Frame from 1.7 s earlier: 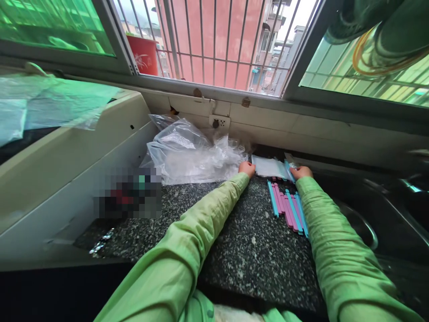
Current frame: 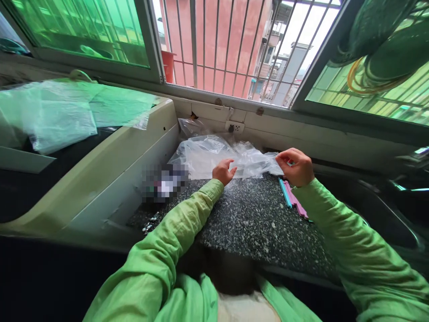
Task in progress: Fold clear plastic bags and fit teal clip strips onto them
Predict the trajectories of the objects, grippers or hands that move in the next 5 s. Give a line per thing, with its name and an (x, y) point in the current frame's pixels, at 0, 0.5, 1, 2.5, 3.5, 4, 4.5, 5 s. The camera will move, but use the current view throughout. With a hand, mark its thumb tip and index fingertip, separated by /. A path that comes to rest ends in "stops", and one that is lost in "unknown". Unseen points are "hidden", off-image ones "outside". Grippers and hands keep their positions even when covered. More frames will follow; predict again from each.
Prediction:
clear plastic bag: (256, 164) (289, 178) (297, 200) (225, 217) (224, 218) (237, 225) (234, 227) (234, 222)
left hand: (235, 168)/(233, 161) (242, 175)/(242, 166) (253, 178)/(254, 176) (180, 227)/(193, 220) (202, 186)/(194, 189) (209, 198)/(199, 197) (209, 200)/(203, 198) (200, 218)/(195, 225)
right hand: (277, 157)/(277, 161) (318, 169)/(319, 174) (335, 195)/(335, 198) (263, 222)/(261, 223) (252, 198)/(263, 201) (264, 200)/(271, 202) (205, 190)/(209, 188) (207, 180)/(208, 182)

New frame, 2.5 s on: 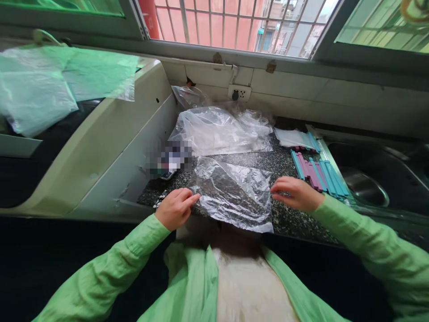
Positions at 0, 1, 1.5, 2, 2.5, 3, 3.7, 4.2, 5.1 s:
clear plastic bag: (233, 191) (231, 192) (244, 198) (242, 201) (242, 196) (236, 194) (238, 199) (235, 208) (228, 209)
left hand: (188, 202)/(200, 196) (206, 163)/(198, 166) (214, 174)/(204, 173) (215, 176)/(208, 174) (207, 193)/(202, 200) (198, 189)/(194, 195) (233, 226)/(236, 221) (225, 241)/(229, 239) (216, 229)/(213, 233)
right hand: (272, 195)/(270, 196) (260, 172)/(272, 175) (273, 173)/(281, 175) (209, 166)/(214, 164) (211, 155)/(212, 157) (225, 146)/(225, 146) (242, 169)/(241, 168) (239, 174)/(239, 173) (240, 174)/(240, 176)

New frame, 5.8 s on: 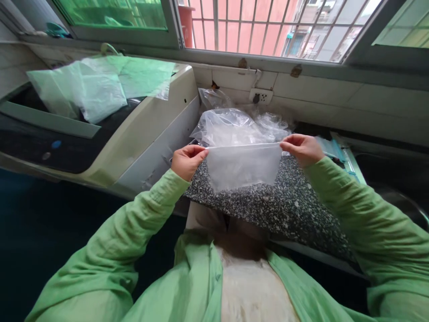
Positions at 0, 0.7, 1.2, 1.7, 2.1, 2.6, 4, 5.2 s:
clear plastic bag: (244, 166) (257, 179) (256, 184) (256, 186) (255, 185) (254, 186) (248, 194) (248, 193)
left hand: (210, 151)/(207, 152) (225, 194)/(226, 195) (228, 194)/(230, 192) (234, 196)/(235, 195) (264, 212)/(263, 212) (285, 215)/(279, 211) (231, 222)/(232, 221) (239, 221)/(241, 221)
right hand: (278, 144)/(281, 146) (293, 197)/(294, 201) (287, 186)/(288, 189) (276, 171)/(276, 172) (282, 167)/(281, 168) (282, 167)/(281, 168) (287, 205)/(289, 207) (272, 189)/(268, 189)

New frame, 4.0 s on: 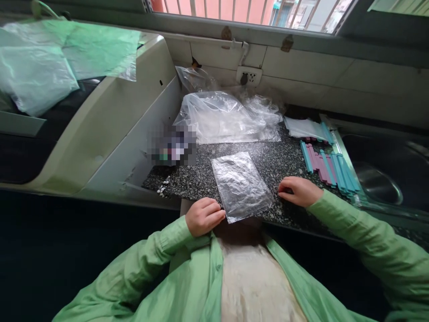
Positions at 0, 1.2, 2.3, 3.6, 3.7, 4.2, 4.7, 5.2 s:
clear plastic bag: (240, 186) (241, 184) (234, 163) (232, 164) (232, 164) (234, 161) (256, 157) (253, 154)
left hand: (224, 216)/(226, 215) (232, 214)/(234, 214) (216, 154)/(213, 155) (219, 179)/(216, 181) (218, 178)/(215, 182) (231, 175)/(228, 165) (243, 146)/(242, 149) (244, 138)/(239, 143)
right hand: (279, 192)/(281, 194) (264, 177)/(260, 178) (254, 170)/(256, 173) (252, 174)/(251, 174) (252, 173)/(252, 175) (258, 167)/(256, 170) (279, 152)/(277, 152) (278, 150)/(279, 154)

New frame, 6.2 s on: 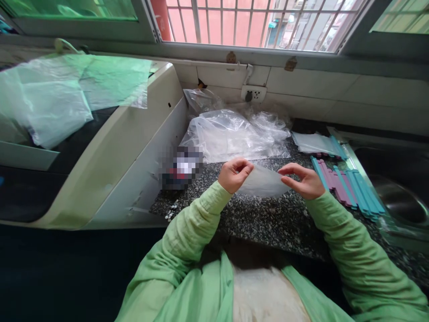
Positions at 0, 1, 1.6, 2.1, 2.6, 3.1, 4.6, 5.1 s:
clear plastic bag: (263, 182) (261, 183) (259, 183) (255, 176) (258, 180) (259, 180) (260, 185) (263, 183)
left hand: (257, 166)/(251, 171) (254, 164)/(252, 168) (252, 161)/(248, 166) (246, 155)/(242, 161) (250, 161)/(247, 166) (251, 162)/(248, 167) (257, 169)/(257, 171) (258, 168)/(255, 170)
right hand: (281, 176)/(280, 174) (277, 177)/(280, 181) (275, 176)/(278, 179) (269, 171)/(271, 173) (265, 173)/(268, 176) (268, 173)/(271, 177) (264, 175)/(266, 176) (266, 170)/(270, 174)

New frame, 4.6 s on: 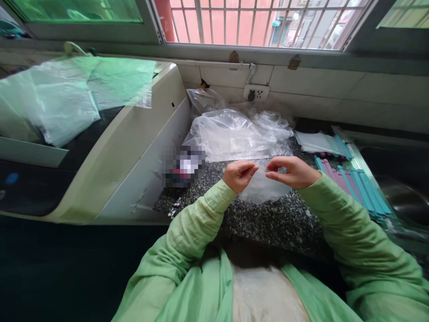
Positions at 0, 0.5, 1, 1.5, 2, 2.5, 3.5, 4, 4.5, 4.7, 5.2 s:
clear plastic bag: (261, 184) (265, 182) (273, 170) (273, 169) (276, 176) (267, 175) (265, 178) (264, 179) (263, 180) stops
left hand: (259, 167)/(258, 170) (260, 167)/(257, 169) (260, 169)/(256, 156) (257, 166)/(254, 169) (256, 167)/(255, 170) (251, 163)/(250, 168) (251, 163)/(249, 168) (252, 163)/(249, 168) (253, 160)/(245, 163) (253, 160)/(244, 162) (255, 164)/(249, 161)
right hand: (266, 174)/(268, 175) (268, 169)/(272, 173) (278, 160)/(281, 165) (281, 160)/(284, 164) (280, 157)/(282, 162) (279, 160)/(283, 164) (279, 158)/(282, 164) (276, 163)/(279, 166) (276, 162)/(279, 167) (276, 162)/(280, 167) (272, 165)/(275, 170)

